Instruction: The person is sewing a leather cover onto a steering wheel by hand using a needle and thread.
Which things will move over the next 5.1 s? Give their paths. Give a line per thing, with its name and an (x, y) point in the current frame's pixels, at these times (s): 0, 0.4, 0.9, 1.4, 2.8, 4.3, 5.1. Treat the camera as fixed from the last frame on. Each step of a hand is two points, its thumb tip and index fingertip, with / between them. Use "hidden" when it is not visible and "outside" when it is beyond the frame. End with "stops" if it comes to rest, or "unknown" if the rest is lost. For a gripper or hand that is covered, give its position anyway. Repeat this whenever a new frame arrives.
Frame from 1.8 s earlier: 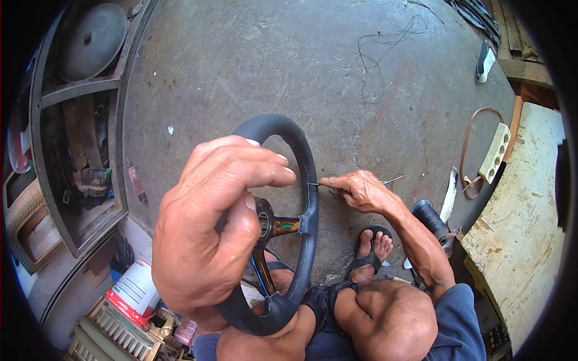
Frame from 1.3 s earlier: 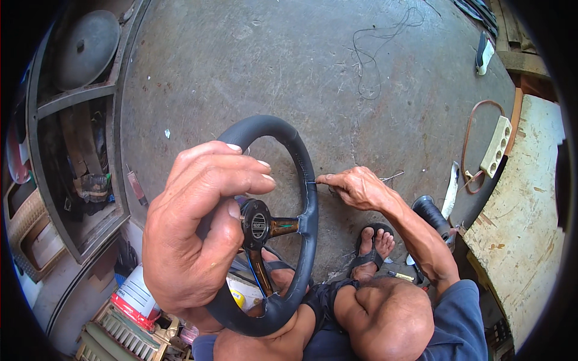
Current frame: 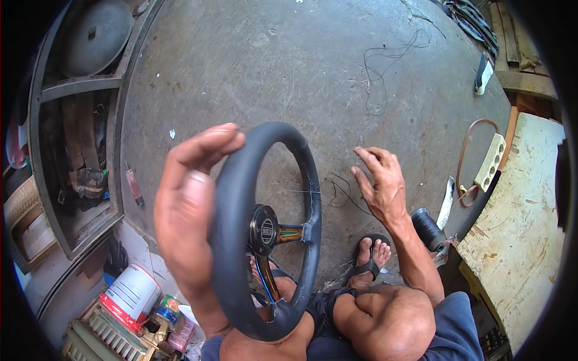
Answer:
black leather-covered steering wheel: (264, 230) (261, 241) (259, 233) (259, 232) (270, 232) (300, 263) (328, 197)
black sewing thread: (341, 191) (341, 191) (340, 193) (336, 195) (327, 187) (337, 161) (332, 144)
left hand: (200, 172)/(217, 133) (258, 182)/(260, 170) (296, 203)/(292, 191) (199, 233)/(188, 226) (194, 250)/(203, 221) (219, 285)/(239, 233) (203, 159)/(212, 152)
right hand: (358, 171)/(360, 151) (307, 281)/(307, 272) (300, 291)/(312, 283) (296, 291)/(312, 285) (320, 190)/(323, 182) (285, 213)/(280, 205) (335, 212)/(326, 200)

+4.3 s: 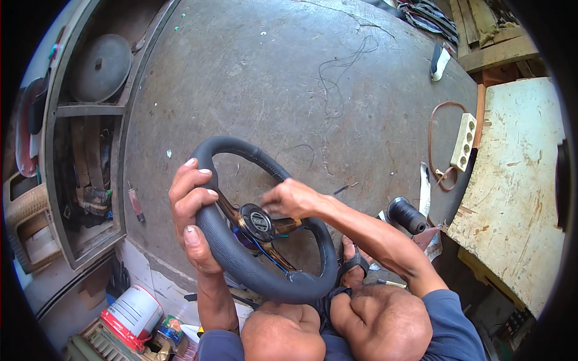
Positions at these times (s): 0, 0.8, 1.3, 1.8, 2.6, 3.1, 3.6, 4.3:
black leather-covered steering wheel: (259, 221) (281, 172) (267, 148) (289, 152) (275, 142) (288, 146) (306, 175) (336, 180)
black sewing thread: (303, 158) (300, 149) hidden hidden (264, 218) (259, 217) (304, 214) (365, 208)
left hand: (194, 232)/(213, 199) (188, 141)/(196, 146) (223, 89)/(217, 117) (286, 73)/(256, 97) (237, 57)/(223, 84) (243, 51)/(224, 76) (328, 94)/(275, 111) (356, 150)/(291, 152)
right hand: (266, 212)/(262, 206) (313, 210)/(303, 200) (285, 121)/(286, 122) (277, 140)/(283, 136) (297, 197)/(295, 191) (339, 188)/(340, 183) (452, 199)/(448, 188) (319, 187)/(323, 178)

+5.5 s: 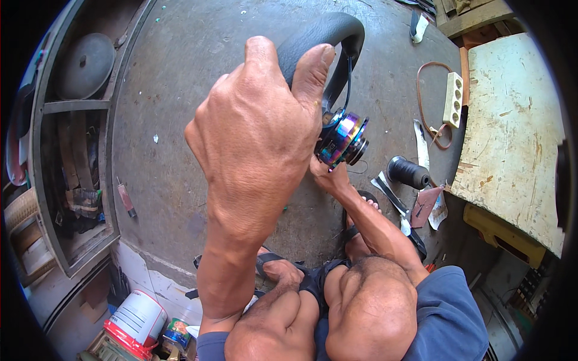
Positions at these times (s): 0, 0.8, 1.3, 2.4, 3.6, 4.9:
black leather-covered steering wheel: (323, 92) (313, 91) (312, 100) (260, 165) (266, 171) (256, 214)
long sewing needle: hidden hidden hidden (379, 83) hidden (366, 154)
black sewing thread: hidden hidden hidden (353, 113) (347, 171) (310, 166)
left hand: (333, 52)/(268, 84) (314, 53)/(251, 85) (310, 67)/(257, 83) (216, 125)/(222, 147) (258, 91)/(252, 133) (281, 168)/(273, 162)
right hand: (307, 151)/(309, 149) (309, 154)/(308, 159) (341, 179)/(343, 166) (392, 79)/(394, 85) (378, 124)/(374, 132) (315, 164)/(313, 159)

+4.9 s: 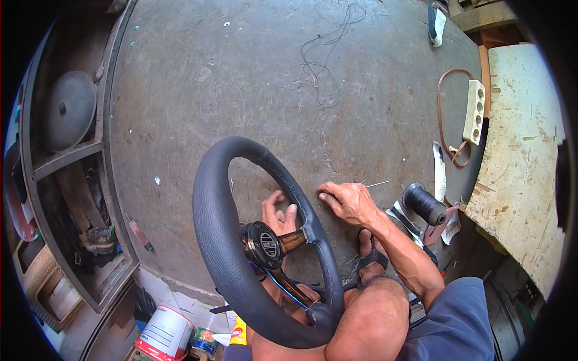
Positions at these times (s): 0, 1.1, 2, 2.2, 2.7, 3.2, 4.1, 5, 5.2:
black leather-covered steering wheel: (266, 244) (259, 240) (256, 243) (263, 243) (263, 244) (292, 229) (276, 238) (262, 249) (267, 244)
long sewing needle: hidden hidden hidden hidden hidden hidden (296, 208) (324, 172) (339, 159)
long sewing needle: (377, 183) (379, 182) hidden hidden hidden hidden (396, 129) stops
black sewing thread: (318, 199) (324, 197) (389, 196) (394, 196) (355, 173) (336, 172) (364, 148) (348, 165) (344, 169)
left hand: (288, 202)/(278, 195) (277, 204)/(279, 199) (280, 202)/(279, 201) (283, 203)/(281, 200) (281, 222)/(277, 222) (217, 258)/(213, 251) (281, 223)/(285, 210) (288, 226)/(288, 225) (278, 232)/(280, 235)
right hand: (324, 197)/(321, 190) (335, 194)/(331, 188) (483, 184)/(482, 180) (484, 182)/(483, 176) (383, 234)/(381, 225) (411, 153)/(411, 130) (310, 204)/(302, 187) (329, 176)/(319, 173) (350, 167)/(337, 160)

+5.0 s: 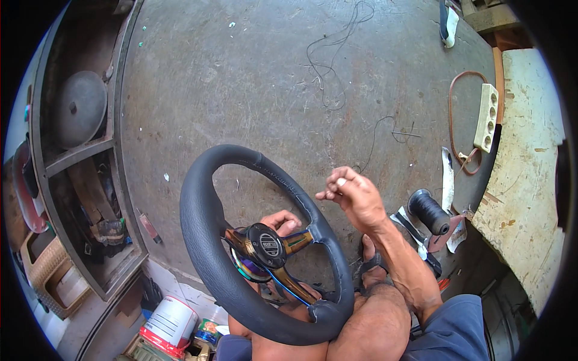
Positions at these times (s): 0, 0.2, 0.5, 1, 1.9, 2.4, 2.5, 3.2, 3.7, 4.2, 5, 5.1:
long sewing needle: (332, 175) (348, 163) (355, 157) (361, 191) hidden hidden hidden (459, 149) (473, 172) hidden hidden hidden
black sewing thread: (357, 170) (353, 174) (350, 181) (339, 180) (412, 182) (439, 173) (428, 176) (401, 210) (414, 187) (398, 209) (382, 226) (382, 232)
left hand: (297, 224)/(297, 223) (286, 230)/(289, 233) (271, 249)/(273, 249) (262, 262)/(263, 261) (281, 259)/(269, 212) (439, 188)/(422, 182) (435, 185)/(419, 179) (421, 209)/(417, 174) (410, 198)/(395, 187) (377, 212)/(371, 203) (371, 215)/(392, 161) (375, 221)/(390, 162)
right hand: (337, 179)/(328, 176) (358, 172)/(346, 164) (368, 170)/(357, 163) (334, 211)/(329, 201) (483, 195)/(490, 193) (515, 188)/(521, 182) (502, 188)/(507, 177) (452, 187)/(442, 162) (483, 179)/(460, 165) (400, 256)/(402, 251) (436, 267)/(443, 268) (437, 262)/(444, 262)

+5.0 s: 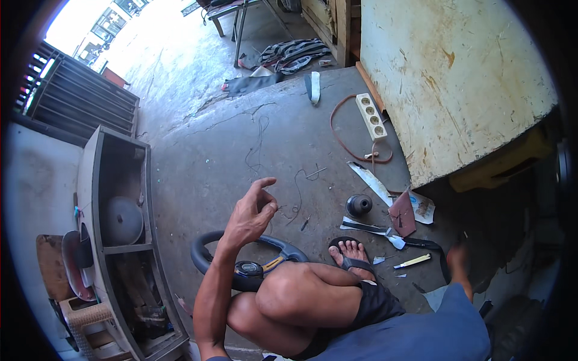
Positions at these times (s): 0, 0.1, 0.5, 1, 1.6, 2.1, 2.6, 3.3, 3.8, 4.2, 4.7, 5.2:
orange-handled scissors: (396, 234) (383, 231) (320, 214) (325, 173) (311, 228) (306, 222) (312, 223) (347, 229) stops
long sewing needle: hidden hidden hidden hidden hidden hidden hidden hidden (400, 265) (371, 243) (302, 193) (314, 196)
black sewing thread: (291, 212) (289, 213) (290, 212) (294, 207) (290, 206) (289, 203) (292, 211) (293, 211) (297, 210) (300, 209) (304, 207) (308, 204)
left hand: (272, 205)/(272, 180) (271, 204)/(269, 181) (269, 185)/(267, 170) (283, 203)/(281, 198) (280, 194)/(277, 193) (288, 196)/(283, 194) (284, 198)/(279, 197) (275, 202)/(279, 190) (278, 206)/(282, 189) (290, 193)/(294, 181) (304, 201)/(297, 182) (312, 202)/(312, 193)
right hand: (456, 250)/(465, 246) (450, 245)/(459, 240) (306, 215)/(314, 194) (310, 183)/(317, 171) (300, 227)/(306, 236) (294, 218)/(299, 224) (298, 219)/(310, 223) (415, 257)/(417, 252) (399, 270)/(402, 268) outside (304, 215)/(301, 189) (316, 205)/(315, 202)

